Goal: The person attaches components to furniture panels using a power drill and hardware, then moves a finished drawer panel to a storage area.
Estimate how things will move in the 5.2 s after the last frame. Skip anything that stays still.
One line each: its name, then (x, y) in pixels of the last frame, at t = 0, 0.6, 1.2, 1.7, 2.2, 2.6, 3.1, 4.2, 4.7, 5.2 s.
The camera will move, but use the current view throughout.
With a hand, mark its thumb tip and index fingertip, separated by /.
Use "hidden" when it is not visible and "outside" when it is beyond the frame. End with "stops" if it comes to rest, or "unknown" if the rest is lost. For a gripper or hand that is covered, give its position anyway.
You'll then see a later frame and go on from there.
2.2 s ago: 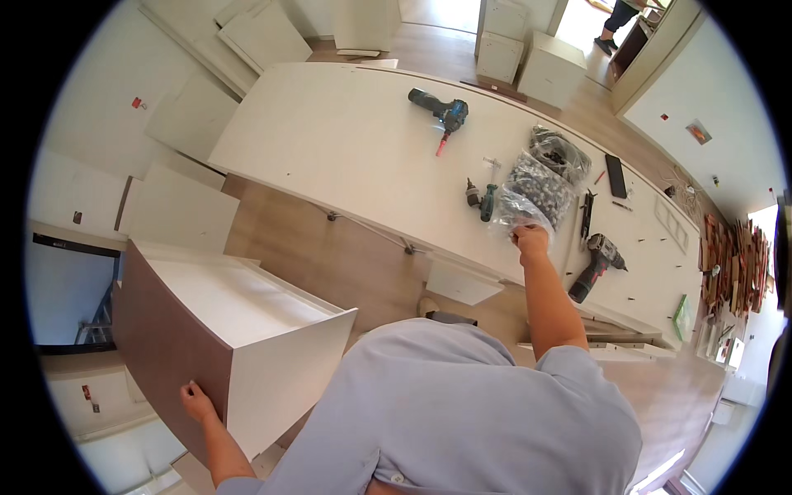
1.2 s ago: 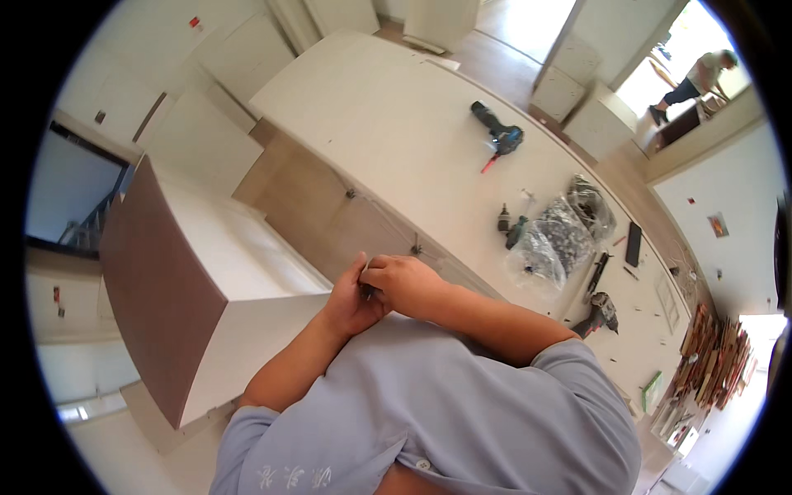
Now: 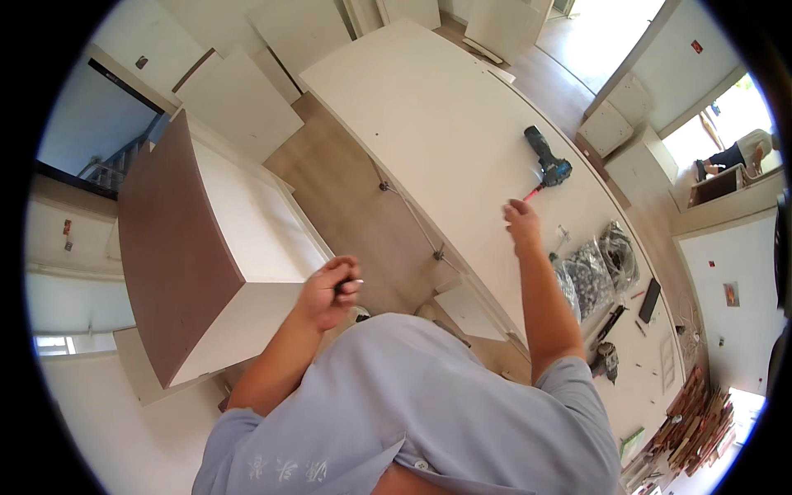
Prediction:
blue-black cordless drill with red bit: (551, 166) (551, 166) (502, 182) (297, 290) (169, 392) (194, 375) (168, 334) stops
handful of connector bolts: (343, 287) (211, 278) (215, 279) hidden hidden hidden (173, 311) (175, 288) stops
left hand: (345, 264)/(351, 260) (216, 266)/(216, 264) (221, 267)/(220, 265) (243, 287)/(252, 280) (217, 359)/(231, 356) (192, 369)/(197, 362) (176, 311)/(176, 304) (168, 273)/(169, 269) (167, 282)/(171, 287) (174, 296)/(182, 302)
right hand: (506, 205)/(507, 202) (550, 174)/(548, 185) (503, 209)/(491, 195) (296, 306)/(284, 254) (195, 388)/(167, 357) (181, 378)/(211, 340) (170, 354)/(184, 317) (183, 354)/(180, 330) (174, 349)/(181, 316) (182, 355)/(186, 317)

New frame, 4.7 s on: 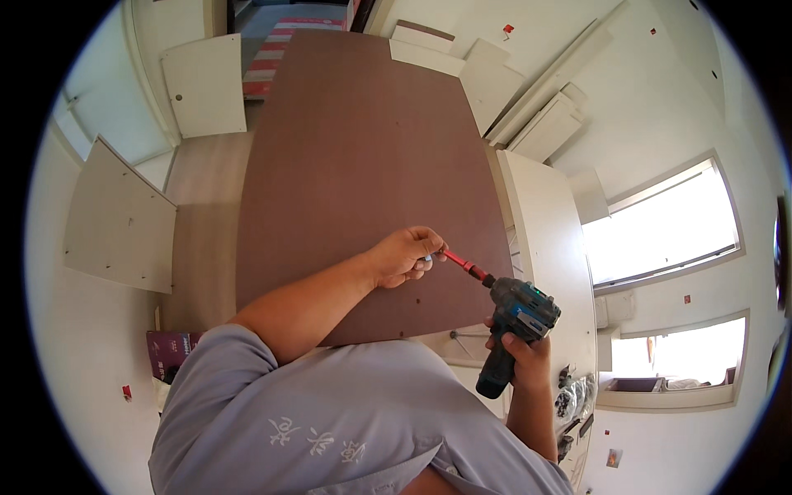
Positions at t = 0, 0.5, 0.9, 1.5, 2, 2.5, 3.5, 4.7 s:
blue-black cordless drill with red bit: (520, 314) (521, 318) (521, 320) (521, 316) (483, 286) (482, 289) (529, 267) (476, 327)
handful of connector bolts: (427, 257) (426, 253) (426, 250) (426, 245) (423, 232) (435, 236) hidden (420, 214)
left hand: (439, 239)/(438, 248) (449, 264)/(440, 273) (455, 281)/(445, 284) (432, 213)/(442, 242) (427, 218)/(433, 212) (440, 209)/(443, 226) (449, 219)/(450, 247) (424, 188)/(430, 197)
right hand: (505, 335)/(507, 306) (510, 345)/(511, 311) (511, 344)/(512, 312) (515, 339)/(512, 307) (501, 312)/(496, 295) (502, 311)/(487, 287) (518, 302)/(521, 268) (496, 352)/(482, 317)

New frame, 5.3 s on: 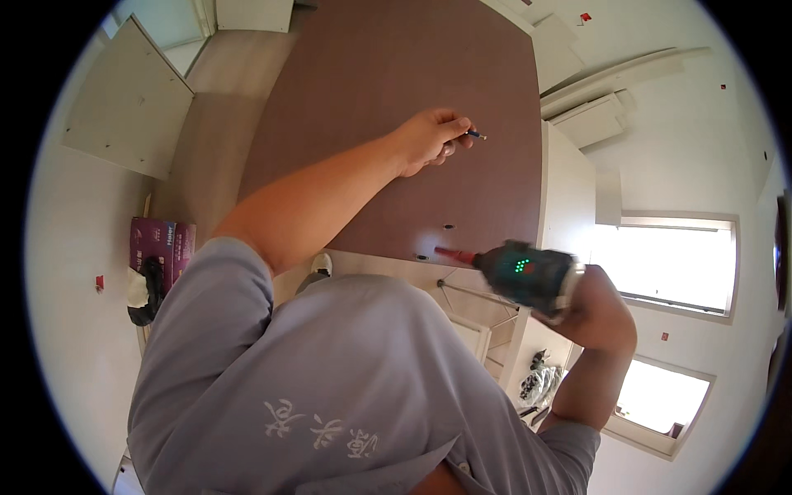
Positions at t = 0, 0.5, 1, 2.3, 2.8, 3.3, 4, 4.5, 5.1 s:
blue-black cordless drill with red bit: (530, 276) (571, 305) (481, 347) (343, 232) (346, 244) (370, 278) outside (357, 2) (503, 64)
handful of connector bolts: hidden hidden hidden (200, 241) (175, 213) hidden hidden hidden hidden
dark connector bolt: (476, 135) (470, 246) (381, 328) hidden hidden (252, 212) (252, 212) (252, 212) hidden
dark connector bolt: hidden hidden hidden hidden hidden (248, 119) outside (350, 17) (471, 50)
left hand: (468, 124)/(472, 133) (446, 218)/(451, 222) (379, 288)/(384, 306) (203, 225)/(212, 227) (171, 203)/(181, 204) (234, 98)/(243, 99) outside outside (440, 1)/(438, 6)
right hand: (540, 309)/(541, 278) (549, 340)/(563, 288) (469, 376)/(475, 342) (336, 288)/(350, 265) (342, 296)/(350, 259) (325, 319)/(375, 273) outside (323, 2)/(354, 4) (482, 55)/(487, 70)

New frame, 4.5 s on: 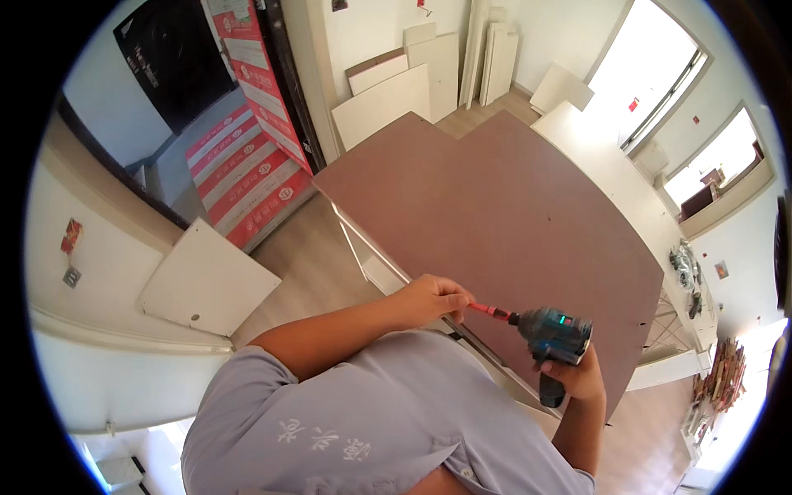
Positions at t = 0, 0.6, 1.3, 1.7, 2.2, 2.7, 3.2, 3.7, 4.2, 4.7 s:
blue-black cordless drill with red bit: (554, 337) (601, 228) (589, 203) (581, 182) (555, 172) (479, 103) (438, 83) (443, 85) (586, 215) outside
dark connector bolt: (469, 304) (547, 218) stops
dark connector bolt: hidden (469, 219) (493, 209) (501, 194) (503, 194) (433, 122) (430, 121) (426, 120) (423, 119) hidden
left hand: (464, 298)/(469, 301) (470, 195)/(476, 202) (483, 187)/(488, 190) (488, 181)/(493, 182) (493, 172)/(501, 190) (508, 193)/(509, 213) (516, 200)/(514, 221) (510, 198)/(509, 217) (492, 226)/(496, 227) (508, 316)/(534, 290)
right hand: (543, 364)/(547, 336) (596, 243)/(595, 239) (586, 220)/(590, 220) (575, 202)/(578, 193) (547, 187)/(550, 179) (474, 116)/(478, 119) (444, 97)/(453, 101) (444, 100)/(452, 104) (567, 237)/(579, 222) outside

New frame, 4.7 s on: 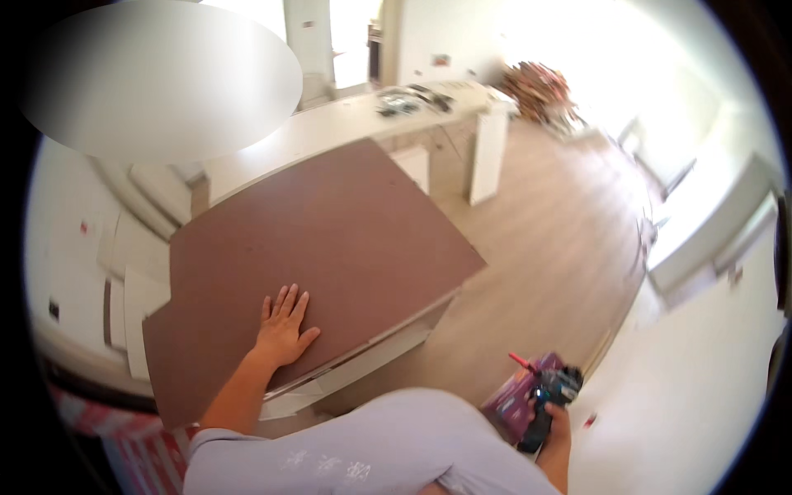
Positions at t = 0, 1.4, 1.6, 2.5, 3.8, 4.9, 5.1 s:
blue-black cordless drill with red bit: (554, 389) (559, 231) (541, 218) (437, 155) (358, 135) hidden hidden
left hand: (319, 326)/(307, 291) (452, 217)/(446, 221) (409, 203)/(400, 198) (323, 178)/(298, 180) (291, 197)/(269, 209) (223, 207)/(202, 230) (214, 212)/(194, 237)
right hand: (549, 404)/(542, 391) (562, 242)/(556, 240) (546, 227)/(540, 227) (446, 159)/(440, 161) (366, 135)/(358, 128) (253, 184)/(251, 187) (227, 201)/(225, 204)

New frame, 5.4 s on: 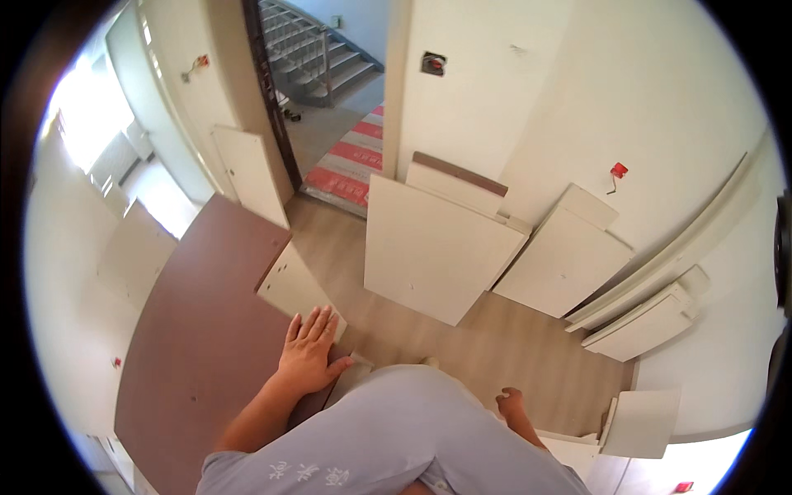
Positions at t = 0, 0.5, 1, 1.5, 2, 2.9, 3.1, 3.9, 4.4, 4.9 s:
brown wooden panel: (460, 174) (460, 174) (460, 174) (460, 174) (460, 174) (449, 189) (439, 198) (520, 260) (557, 297) (561, 307)
large white panel: (433, 247) (433, 247) (433, 247) (433, 247) (433, 247) (429, 263) (429, 282) (408, 290) (440, 257) (454, 244)
narrow white panel: (454, 191) (454, 191) (454, 191) (454, 191) (454, 191) (441, 215) (437, 232) (434, 252) (444, 221) (454, 198)
left hand: (348, 362)/(333, 318) (353, 322)/(337, 304) (363, 327)/(354, 312) (427, 259)/(422, 242) (450, 206)/(452, 187) (434, 221)/(441, 210) (430, 238)/(430, 229) (417, 256)/(421, 247) (435, 222)/(440, 207) (445, 202)/(451, 184)
right hand: (498, 395)/(502, 389) (502, 358)/(503, 353) (509, 404)/(504, 398) (533, 326)/(531, 326) (542, 347)/(538, 347) (492, 206)/(496, 201) (475, 221)/(478, 216) (553, 295)/(557, 291) (582, 349)/(587, 347) (576, 360)/(582, 358)

